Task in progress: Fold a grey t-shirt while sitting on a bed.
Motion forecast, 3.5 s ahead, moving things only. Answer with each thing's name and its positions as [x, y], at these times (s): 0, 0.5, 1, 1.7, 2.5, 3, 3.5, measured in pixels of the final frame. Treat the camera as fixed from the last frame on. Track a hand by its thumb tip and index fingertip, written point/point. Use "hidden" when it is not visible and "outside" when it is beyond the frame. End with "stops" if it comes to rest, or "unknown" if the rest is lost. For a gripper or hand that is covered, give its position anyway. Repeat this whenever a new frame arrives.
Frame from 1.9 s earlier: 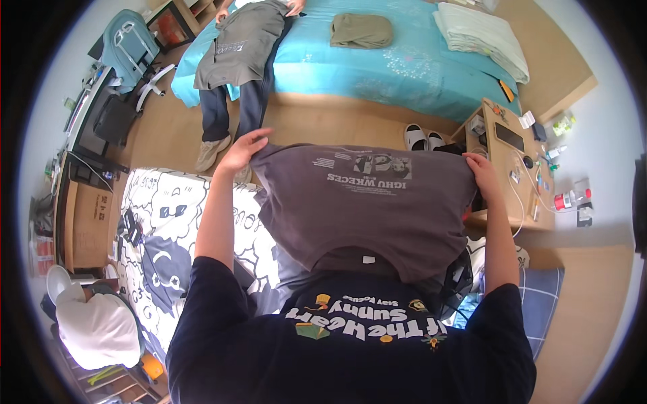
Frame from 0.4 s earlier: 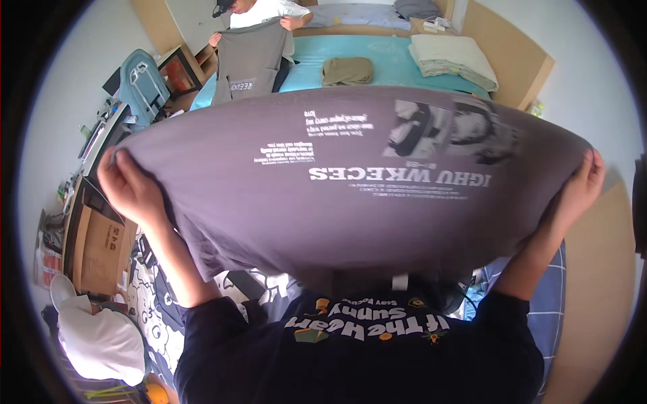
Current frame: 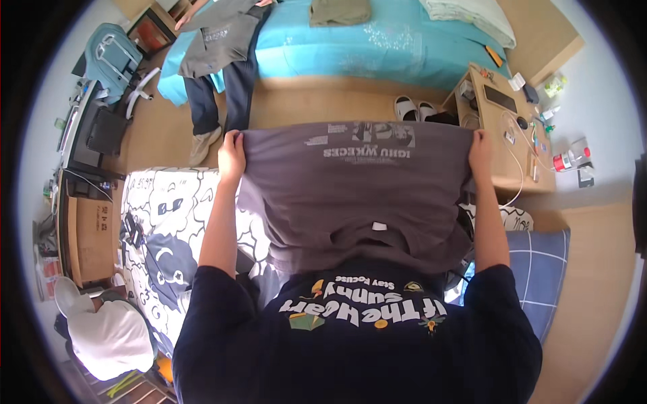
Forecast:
dark grey printed t-shirt: [359, 189] [360, 187] [362, 172] [360, 194] stops
left hand: [240, 134]/[237, 132] [265, 127]/[260, 126] [328, 219]/[338, 201] [275, 191]/[282, 182] [260, 221]/[270, 219] [228, 226]/[237, 220] [247, 241]/[246, 236]
right hand: [476, 131]/[476, 131] [440, 136]/[440, 138] [413, 198]/[408, 177] [472, 183]/[464, 172] [457, 236]/[453, 233] [451, 233]/[446, 233] [478, 239]/[480, 228]

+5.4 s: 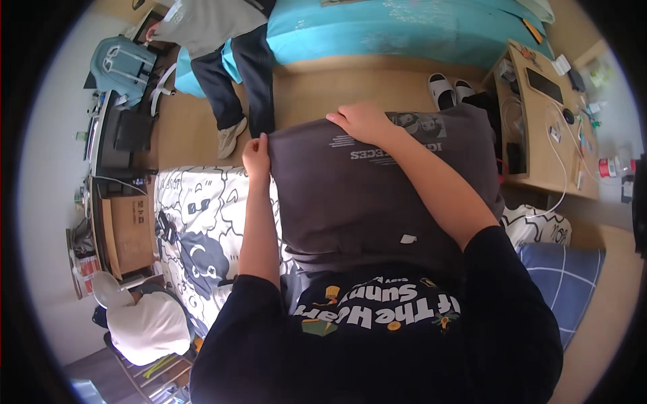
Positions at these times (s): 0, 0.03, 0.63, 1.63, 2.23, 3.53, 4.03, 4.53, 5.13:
dark grey printed t-shirt: [369, 194] [371, 193] [411, 196] [409, 193] [405, 191] stops
left hand: [261, 134]/[262, 140] [266, 133]/[263, 140] [457, 125]/[452, 119] [444, 119]/[434, 112] [436, 117]/[441, 105] [443, 111]/[442, 107] [440, 110]/[436, 108] [435, 109]/[426, 108] [436, 111]/[427, 110]
right hand: [328, 115]/[345, 114] [329, 114]/[345, 112] [486, 158]/[477, 164] [479, 132]/[465, 135] [521, 253]/[498, 189] [525, 112]/[512, 110] [511, 109]/[493, 107] [507, 125]/[496, 121] [491, 156]/[488, 153]

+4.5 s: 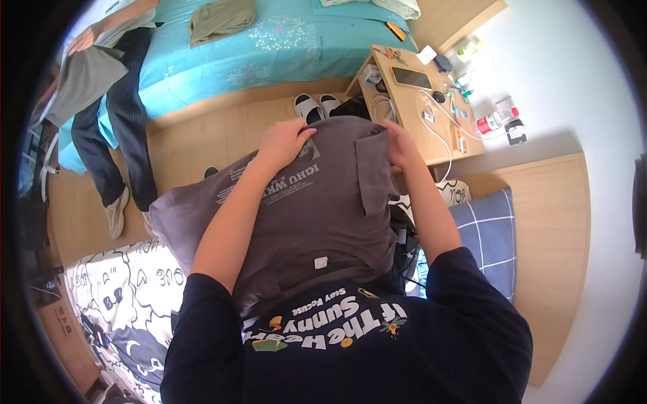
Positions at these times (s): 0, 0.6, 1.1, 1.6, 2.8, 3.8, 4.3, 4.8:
dark grey printed t-shirt: [303, 212] [302, 213] [302, 214] [303, 215] [268, 233] [278, 209] [284, 214] [281, 216]
left hand: [312, 131]/[303, 132] [313, 132]/[304, 134] [314, 132]/[304, 134] [313, 133]/[304, 135] [154, 209]/[165, 214] [135, 237]/[169, 224] [169, 238]/[184, 237] [210, 215]/[213, 205]
right hand: [382, 124]/[371, 124] [372, 156]/[368, 154] [377, 156]/[371, 153] [377, 178]/[371, 179] [216, 165]/[238, 165] [161, 259]/[180, 245] [170, 272]/[172, 259] [168, 284]/[170, 276]

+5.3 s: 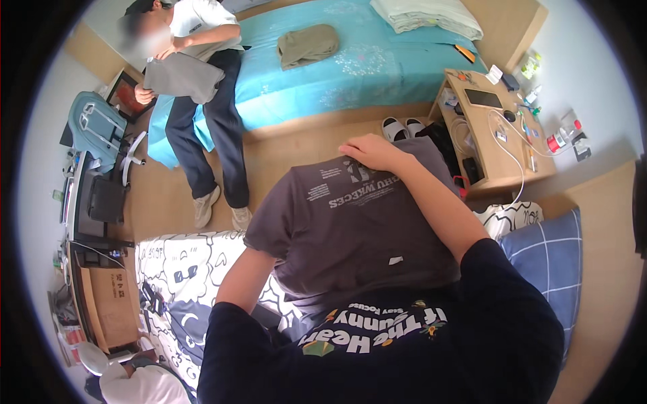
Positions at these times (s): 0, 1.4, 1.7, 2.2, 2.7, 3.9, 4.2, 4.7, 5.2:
dark grey printed t-shirt: [354, 222] [365, 222] [371, 221] [384, 236] [388, 247] [395, 255] [393, 289] [396, 271] [398, 270]
left hand: [309, 199]/[307, 184] [298, 193]/[294, 178] [306, 200]/[305, 183] [342, 246]/[350, 227] [377, 254]/[386, 233] [369, 262]/[377, 239] [400, 262]/[405, 238] [355, 284]/[362, 257] [377, 282]/[382, 254]
right hand: [342, 149]/[348, 153] [441, 149]/[433, 159] [471, 150]/[465, 154] [483, 194]/[467, 200] [462, 212]/[451, 210] [369, 266]/[348, 255] [364, 279]/[342, 266] [379, 301]/[354, 287] [372, 282]/[347, 266]

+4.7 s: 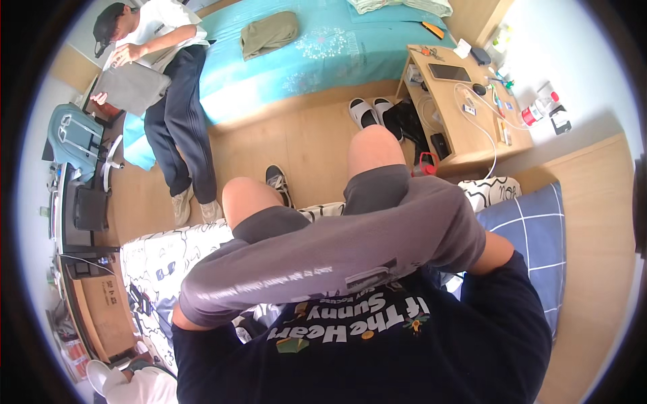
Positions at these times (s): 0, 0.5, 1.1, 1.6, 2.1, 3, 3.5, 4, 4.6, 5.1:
dark grey printed t-shirt: [342, 252] [344, 251] [341, 242] [341, 225] [348, 205] [317, 192] [280, 192] [274, 262] [335, 226] [331, 224]
left hand: [304, 267]/[313, 240] [328, 264]/[334, 236] [310, 255]/[317, 230] [234, 216]/[244, 208] [216, 211]/[223, 192] [142, 205]/[142, 202] [80, 250]/[80, 244] [53, 260]/[50, 249] [208, 217]/[213, 211] [202, 203]/[212, 197]
right hand: [313, 283]/[291, 270] [306, 264]/[285, 249] [347, 235]/[324, 224] [442, 152]/[424, 150] [474, 142]/[460, 142] [485, 114]/[477, 106] [556, 98]/[546, 86] [580, 68]/[567, 57] [466, 134]/[453, 133] [438, 135]/[424, 140]

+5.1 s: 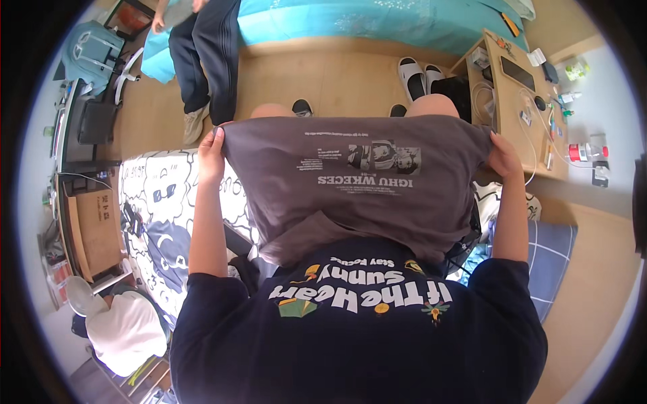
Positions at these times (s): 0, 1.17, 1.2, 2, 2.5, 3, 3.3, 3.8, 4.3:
dark grey printed t-shirt: [359, 184] [360, 161] [359, 161] [330, 94] [329, 207] [358, 171] [359, 157] [353, 169] [356, 187]
left hand: [219, 129]/[231, 123] [177, 121]/[183, 112] [174, 121]/[179, 113] [66, 149]/[51, 132] [59, 185]/[42, 168] [217, 135]/[203, 119] [254, 102]/[247, 91] [311, 229]/[322, 219] [286, 210]/[298, 200]
right hand: [493, 131]/[477, 129] [537, 119]/[519, 109] [540, 120]/[524, 110] [623, 120]/[617, 97] unknown

